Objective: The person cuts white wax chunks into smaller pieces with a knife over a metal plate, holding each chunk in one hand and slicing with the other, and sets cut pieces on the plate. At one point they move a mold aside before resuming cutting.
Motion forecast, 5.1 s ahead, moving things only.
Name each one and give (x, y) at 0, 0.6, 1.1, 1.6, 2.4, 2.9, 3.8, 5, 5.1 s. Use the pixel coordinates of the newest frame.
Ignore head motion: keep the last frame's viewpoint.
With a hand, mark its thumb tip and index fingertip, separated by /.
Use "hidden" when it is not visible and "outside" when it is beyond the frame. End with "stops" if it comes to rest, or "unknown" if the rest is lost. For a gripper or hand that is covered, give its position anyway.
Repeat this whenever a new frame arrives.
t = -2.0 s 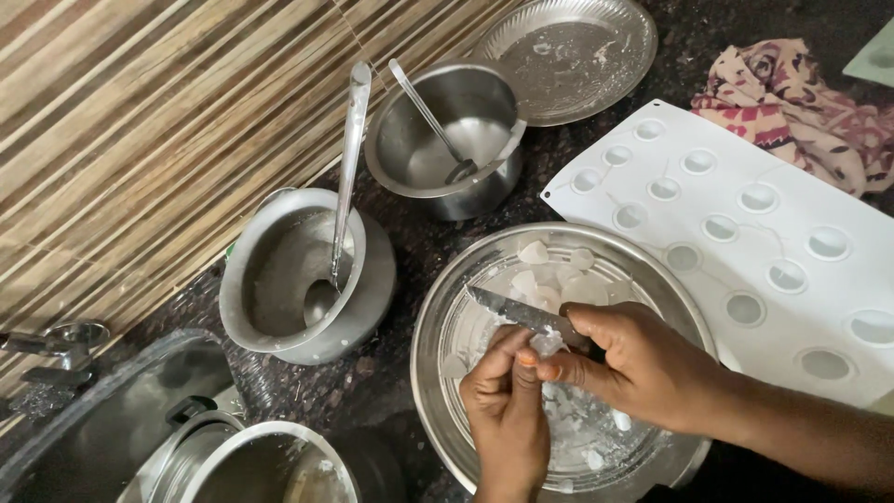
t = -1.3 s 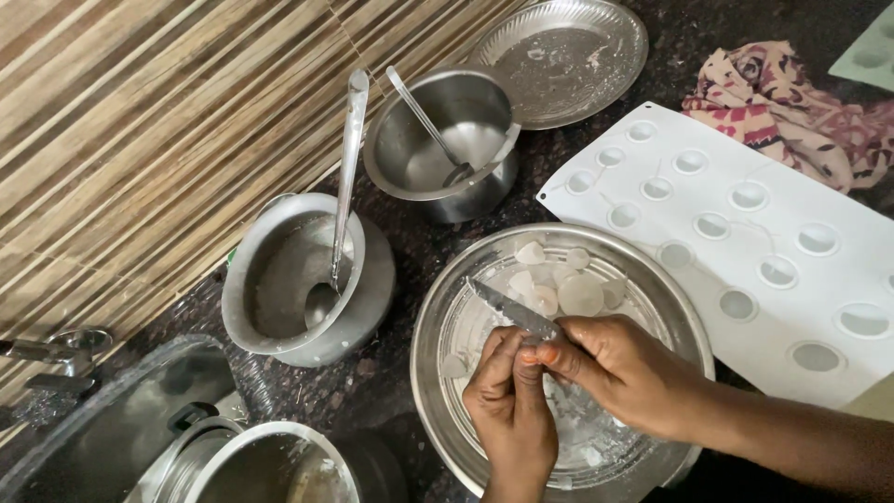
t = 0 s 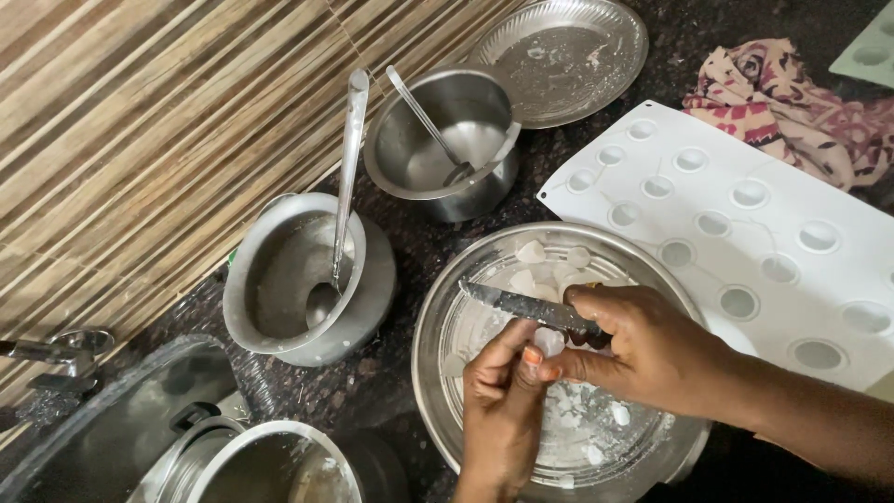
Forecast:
knife with blue handle: (541, 312) (539, 336) (535, 340) (543, 318) (544, 345) (533, 344) (536, 320) (534, 332) (529, 334)
white wax chunk: (548, 341) (550, 360) (532, 356) (522, 336) (553, 369) (546, 367) (532, 340) (542, 365) (539, 366)
left hand: (534, 354)/(538, 325) (537, 372)/(544, 359) (533, 355)/(552, 354) (515, 348)/(506, 328) (546, 380)/(548, 363) (539, 372)/(552, 361) (523, 342)/(529, 330) (532, 374)/(545, 349) (528, 371)/(541, 348)
right hand: (547, 369)/(565, 340) (547, 386)/(561, 367) (538, 371)/(558, 364) (566, 323)/(592, 337) (556, 396)/(579, 366) (545, 389)/(569, 392) (537, 357)/(571, 346) (532, 390)/(532, 380) (525, 389)/(516, 376)

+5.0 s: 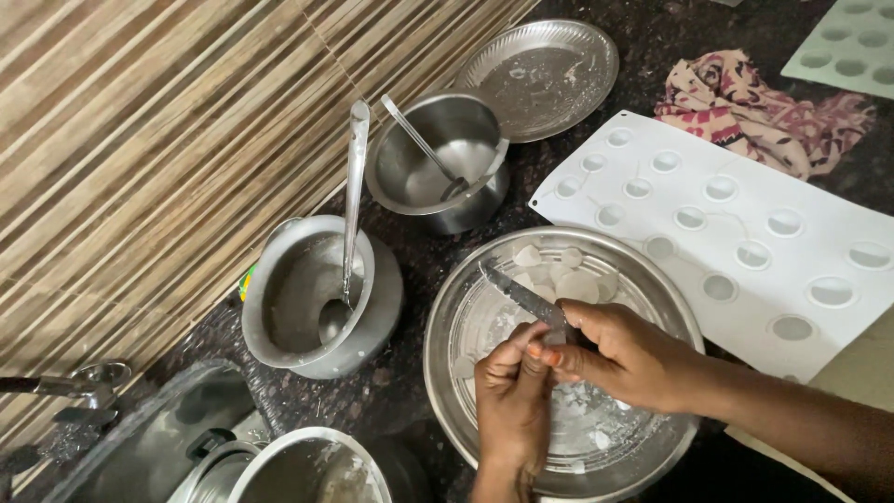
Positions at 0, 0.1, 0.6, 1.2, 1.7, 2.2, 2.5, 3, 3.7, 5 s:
knife with blue handle: (542, 309) (538, 309) (515, 352) (528, 325) (529, 333) (516, 336) (508, 348) (516, 331) (507, 334) (520, 329)
white wax chunk: (552, 338) (549, 339) (539, 342) (527, 347) (541, 358) (528, 354) (530, 357) (532, 361) (514, 349) (530, 349)
left hand: (544, 346)/(553, 325) (540, 344)/(548, 324) (507, 364)/(512, 354) (513, 349)/(513, 335) (525, 362)/(540, 349) (518, 359)/(525, 352) (514, 356)/(524, 354) (518, 360)/(528, 346) (514, 354)/(521, 348) (523, 355)/(531, 351)
right hand: (546, 357)/(544, 352) (541, 355)/(530, 349) (515, 372)/(523, 380) (547, 337)/(568, 346) (543, 387)/(569, 355) (525, 371)/(553, 377) (518, 369)/(537, 378) (526, 382)/(554, 359) (518, 355)/(540, 366) (534, 369)/(574, 352)

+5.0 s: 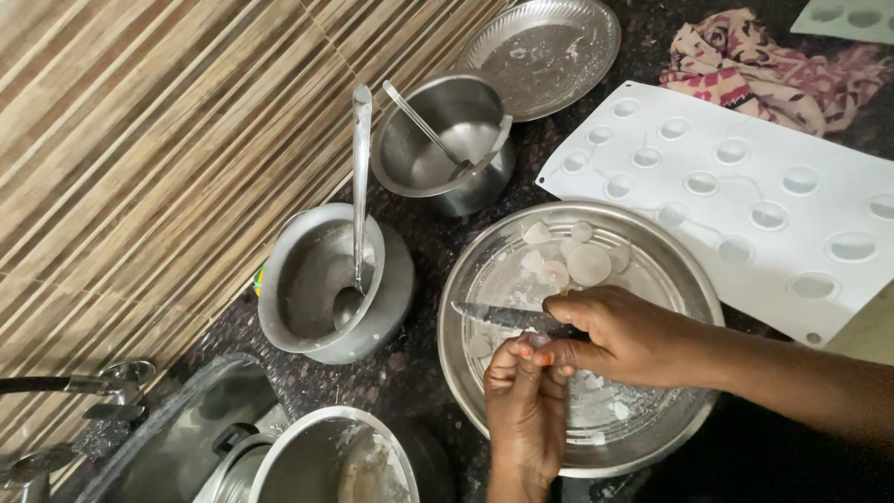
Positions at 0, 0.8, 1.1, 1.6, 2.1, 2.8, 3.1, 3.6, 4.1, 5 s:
knife with blue handle: (525, 320) (521, 320) (517, 332) (526, 328) (534, 313) (532, 326) (529, 332) (525, 333) (528, 335) (539, 296)
left hand: (530, 346)/(538, 342) (534, 355)/(528, 335) (529, 356)/(531, 342) (529, 354)/(527, 336) (542, 348)/(539, 324) (549, 363)/(550, 338) (543, 361)/(539, 347) (529, 348)/(535, 339) (530, 350)/(536, 347) (515, 341)/(515, 314)
right hand: (542, 360)/(581, 341) (531, 359)/(566, 351) (527, 359)/(557, 364) (529, 361)/(568, 357) (552, 339)/(565, 337) (548, 372)/(580, 346) (545, 372)/(578, 363) (532, 360)/(552, 377) (539, 357)/(556, 366) (553, 355)/(559, 302)

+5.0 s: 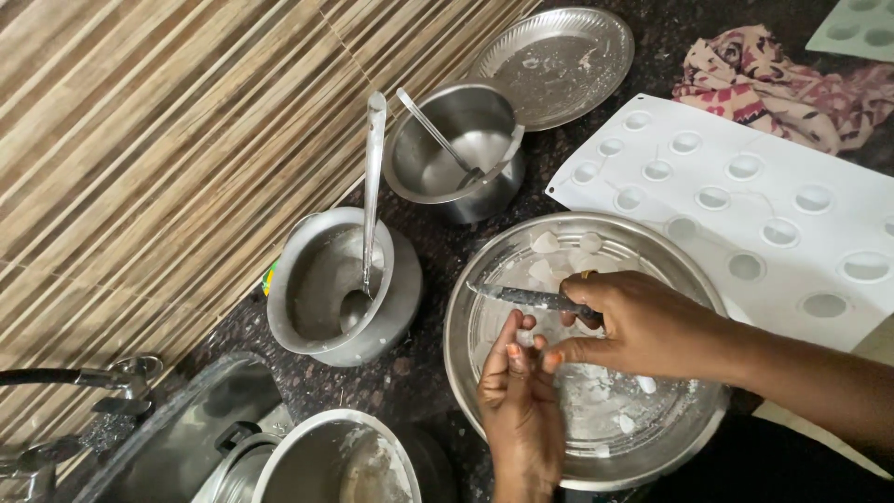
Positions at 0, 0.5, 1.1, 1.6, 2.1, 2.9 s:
knife with blue handle: (542, 300) (541, 305) (516, 332) (508, 343) (525, 329) (648, 260)
large round steel plate: (587, 349) (587, 349) (587, 349) (587, 349) (587, 349) (583, 370)
left hand: (516, 346)/(517, 318) (523, 343)/(528, 321) (521, 355)/(524, 349) (511, 356)/(514, 358) (533, 355)/(536, 339) (487, 404)/(457, 392)
right hand: (555, 361)/(562, 308) (545, 362)/(572, 336) (524, 364)/(560, 361) (511, 366)/(554, 372) (541, 335)/(576, 347) (668, 299)/(662, 255)

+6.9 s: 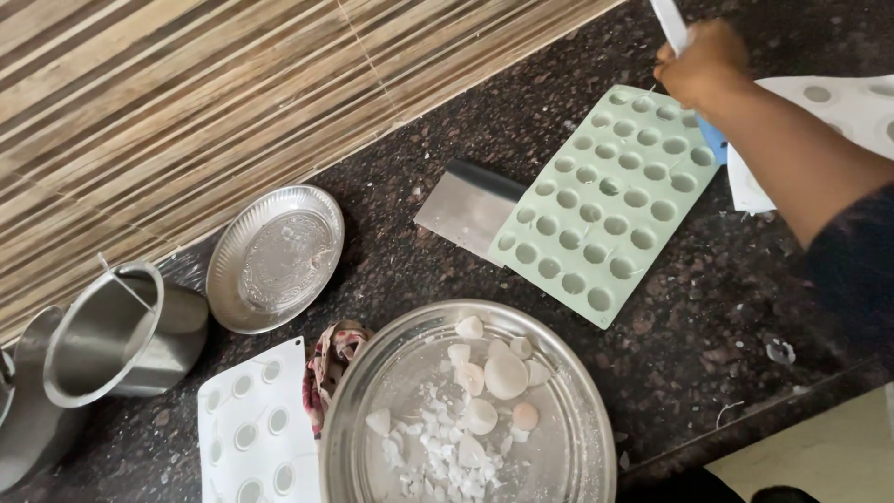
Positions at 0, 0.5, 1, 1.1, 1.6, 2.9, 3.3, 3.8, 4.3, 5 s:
knife with blue handle: (689, 70) (569, 230) (504, 265) (498, 269) (497, 306) (436, 461) (434, 472) (445, 452) (462, 447) (467, 405)
large round steel plate: hidden hidden (494, 451) (488, 461) (468, 481) stops
white wax chunk: hidden hidden hidden hidden hidden (454, 485) (452, 482) (462, 459) hidden hidden
white silicone mold: (831, 140) (805, 163) stops
right hand: (660, 75)/(666, 65) (564, 265)/(572, 247) (492, 265)/(494, 266) (480, 274)/(483, 267) (510, 336)/(522, 334) outside/(470, 474) outside/(468, 481) (459, 496)/(488, 465) (464, 483)/(491, 474) (467, 422)/(512, 429)

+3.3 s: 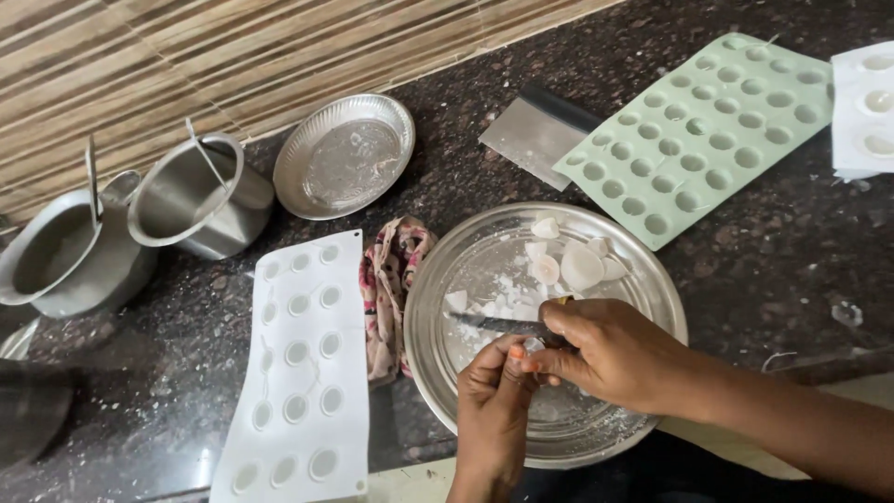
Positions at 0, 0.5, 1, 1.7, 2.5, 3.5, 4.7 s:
knife with blue handle: (524, 328) (530, 321) (546, 319) (544, 298) (517, 293) (543, 273) (537, 301)
white wax chunk: (534, 345) (536, 339) hidden hidden hidden (539, 304) hidden
left hand: (523, 352)/(538, 338) (526, 354)/(535, 333) (542, 342)/(553, 327) (538, 320)/(541, 317) (513, 312)/(525, 310) (517, 307)/(529, 299) (534, 326)/(539, 326)
right hand: (527, 366)/(550, 343) (541, 354)/(565, 339) (548, 341)/(564, 352) (545, 308)/(580, 326) (518, 307)/(537, 324) (548, 313)/(556, 278) (539, 324)/(572, 338)

